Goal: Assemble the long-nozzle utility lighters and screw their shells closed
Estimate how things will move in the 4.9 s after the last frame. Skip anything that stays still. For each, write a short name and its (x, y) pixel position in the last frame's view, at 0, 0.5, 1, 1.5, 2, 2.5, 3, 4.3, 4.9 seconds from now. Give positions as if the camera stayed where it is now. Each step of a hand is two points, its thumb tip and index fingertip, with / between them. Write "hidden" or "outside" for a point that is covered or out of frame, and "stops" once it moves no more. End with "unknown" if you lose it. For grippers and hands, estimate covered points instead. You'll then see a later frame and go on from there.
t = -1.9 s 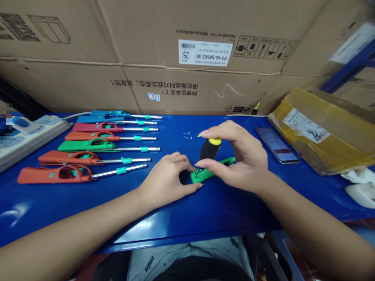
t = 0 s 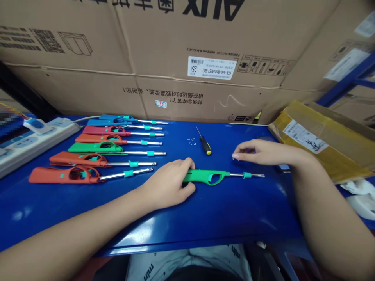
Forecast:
green utility lighter: (210, 177) (206, 165) (205, 163) (204, 163) (204, 164) (203, 164) (203, 167) (214, 125) (220, 127)
left hand: (191, 182)/(195, 173) (195, 171)/(193, 169) (202, 171)/(196, 167) (200, 172)/(195, 167) (202, 172)/(196, 167) (202, 172)/(196, 168) (202, 176)/(195, 171) (191, 169)/(195, 153) (212, 200)/(214, 195)

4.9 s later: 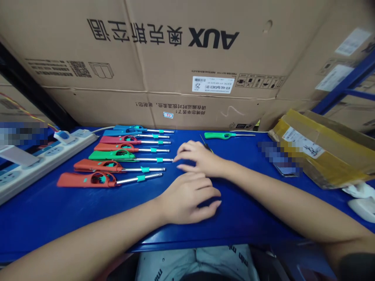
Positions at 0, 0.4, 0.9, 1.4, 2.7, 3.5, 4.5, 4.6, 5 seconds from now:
orange lighter shell cover half: (87, 180) (87, 180) (87, 180) (123, 202) (207, 193) (206, 193) (202, 162) (194, 158) (190, 161)
orange lighter shell base half: hidden hidden (125, 182) (133, 180) (210, 176) (209, 179) stops
metal nozzle tube with wires: (141, 178) (149, 177) (229, 179) (232, 181) (236, 168) hidden (234, 164) stops
clear lighter fuel tank: hidden hidden (113, 184) hidden (204, 178) (201, 168) (204, 169) stops
teal plastic trigger: hidden hidden (134, 177) (135, 178) (221, 172) (217, 165) stops
left hand: (218, 201)/(219, 197) (215, 210)/(217, 207) (209, 192)/(209, 189) (132, 200)/(131, 176) (201, 180)/(203, 176) (201, 173)/(200, 170) (196, 163)/(200, 161) (191, 157)/(194, 155) (192, 161)/(194, 157)
right hand: (180, 165)/(175, 161) (164, 177)/(169, 176) (241, 180)/(242, 181) (234, 186)/(231, 182) (232, 168)/(232, 170) (217, 168)/(219, 168) (233, 165)/(234, 168) (233, 166)/(234, 168) (230, 167)/(228, 166)

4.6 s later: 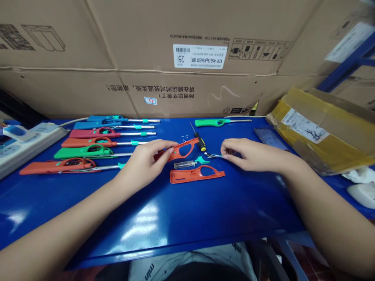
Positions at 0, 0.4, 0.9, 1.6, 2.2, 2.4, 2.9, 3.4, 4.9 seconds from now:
metal nozzle tube with wires: (226, 155) (226, 157) (223, 155) (227, 153) (227, 155) (225, 166) (222, 173) hidden hidden
teal plastic trigger: (202, 160) (202, 160) (202, 160) (202, 160) (202, 160) (202, 160) (202, 160) (202, 160) (203, 168)
left hand: (174, 151)/(180, 148) (177, 155)/(180, 150) (190, 180)/(193, 172) (190, 185)/(193, 177) (193, 185)/(193, 174) (194, 174)/(194, 162) (192, 173)/(197, 171) (192, 173)/(198, 169) (192, 168)/(194, 165)
right hand: (225, 157)/(226, 160) (221, 158)/(220, 157) (211, 151)/(215, 155) (215, 154)/(218, 157) (218, 158)/(224, 159) (213, 169)/(216, 171) (205, 177)/(207, 174) (202, 169)/(199, 169) (205, 175)/(202, 168)

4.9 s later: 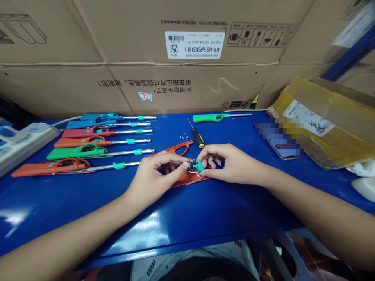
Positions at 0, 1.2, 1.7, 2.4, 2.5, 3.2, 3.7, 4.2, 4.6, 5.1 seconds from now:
teal plastic trigger: (199, 167) (199, 168) (199, 169) (204, 173) stops
left hand: (188, 166)/(191, 163) (189, 168)/(195, 166) (190, 169)/(195, 166) (191, 174)/(200, 172) (191, 175)/(200, 173) (192, 185)/(193, 176) (192, 185)/(196, 174) (192, 183)/(196, 173) (191, 183)/(198, 174) (191, 183)/(199, 175)
right hand: (203, 173)/(199, 166) (198, 176)/(194, 167) (201, 177)/(199, 168) (201, 171)/(204, 167) (201, 171)/(204, 167) (198, 169)/(202, 168) (199, 167)/(201, 167) (209, 170)/(210, 171) (212, 174)/(209, 179) (212, 175)/(215, 180)

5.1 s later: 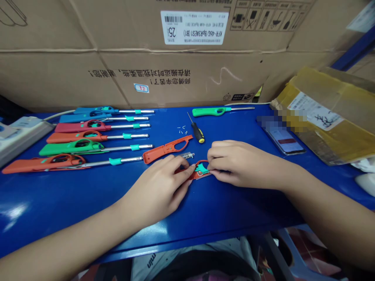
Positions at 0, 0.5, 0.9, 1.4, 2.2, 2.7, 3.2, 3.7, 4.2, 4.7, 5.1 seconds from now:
orange lighter shell base half: (195, 173) (195, 173) (195, 173) (197, 173) (193, 168) (193, 168) (192, 167) (187, 170) (185, 170) stops
teal plastic trigger: (202, 168) (201, 167) (202, 168) (204, 178) (201, 169) (201, 170) (200, 168) (196, 163) (194, 162) stops
left hand: (190, 179)/(199, 171) (189, 180)/(199, 172) (189, 179)/(199, 172) (188, 179)/(199, 167) (193, 174)/(197, 171) (192, 172)/(196, 173) (193, 172)/(196, 172) (190, 165)/(193, 166) (190, 164)/(193, 166) (186, 160)/(190, 166) (185, 159)/(190, 163)
right hand: (212, 172)/(216, 176) (211, 171)/(218, 175) (212, 169)/(213, 175) (212, 177)/(207, 170) (212, 171)/(197, 163) (209, 176)/(197, 163) (208, 173)/(202, 165) (208, 166)/(206, 167) (208, 164)/(205, 167) (207, 161)/(207, 166) (207, 159)/(209, 165)

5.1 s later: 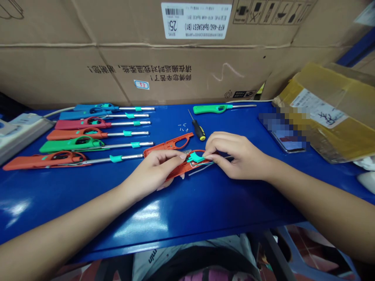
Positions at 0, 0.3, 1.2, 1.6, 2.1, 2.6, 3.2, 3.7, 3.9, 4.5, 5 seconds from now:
orange lighter shell base half: (185, 166) (185, 166) (187, 169) (187, 168) (186, 168) (187, 167) (187, 166) (189, 159) (189, 159) (190, 163) (188, 165)
metal nozzle tube with wires: hidden hidden (230, 160) hidden hidden hidden hidden (227, 159) (228, 160) (223, 162) hidden
teal plastic trigger: (195, 158) (194, 158) (198, 160) (197, 159) (197, 161) (196, 160) (196, 162) (197, 162) stops
left hand: (186, 156)/(191, 161) (189, 156)/(192, 160) (192, 158)/(194, 165) (190, 156)/(189, 148) (189, 158)/(189, 154) (194, 159)/(195, 157) (196, 160)/(195, 165) (192, 165)/(194, 159) (192, 166)/(194, 159) (194, 168)/(195, 167) (192, 164)/(194, 157)
right hand: (209, 156)/(210, 163) (208, 158)/(208, 164) (211, 162)/(213, 166) (211, 160)/(211, 167) (210, 161)/(210, 166) (211, 162)/(209, 166) (208, 163)/(206, 165) (204, 167)/(203, 160) (205, 167)/(205, 161) (204, 168)/(205, 165) (206, 167)/(204, 160)

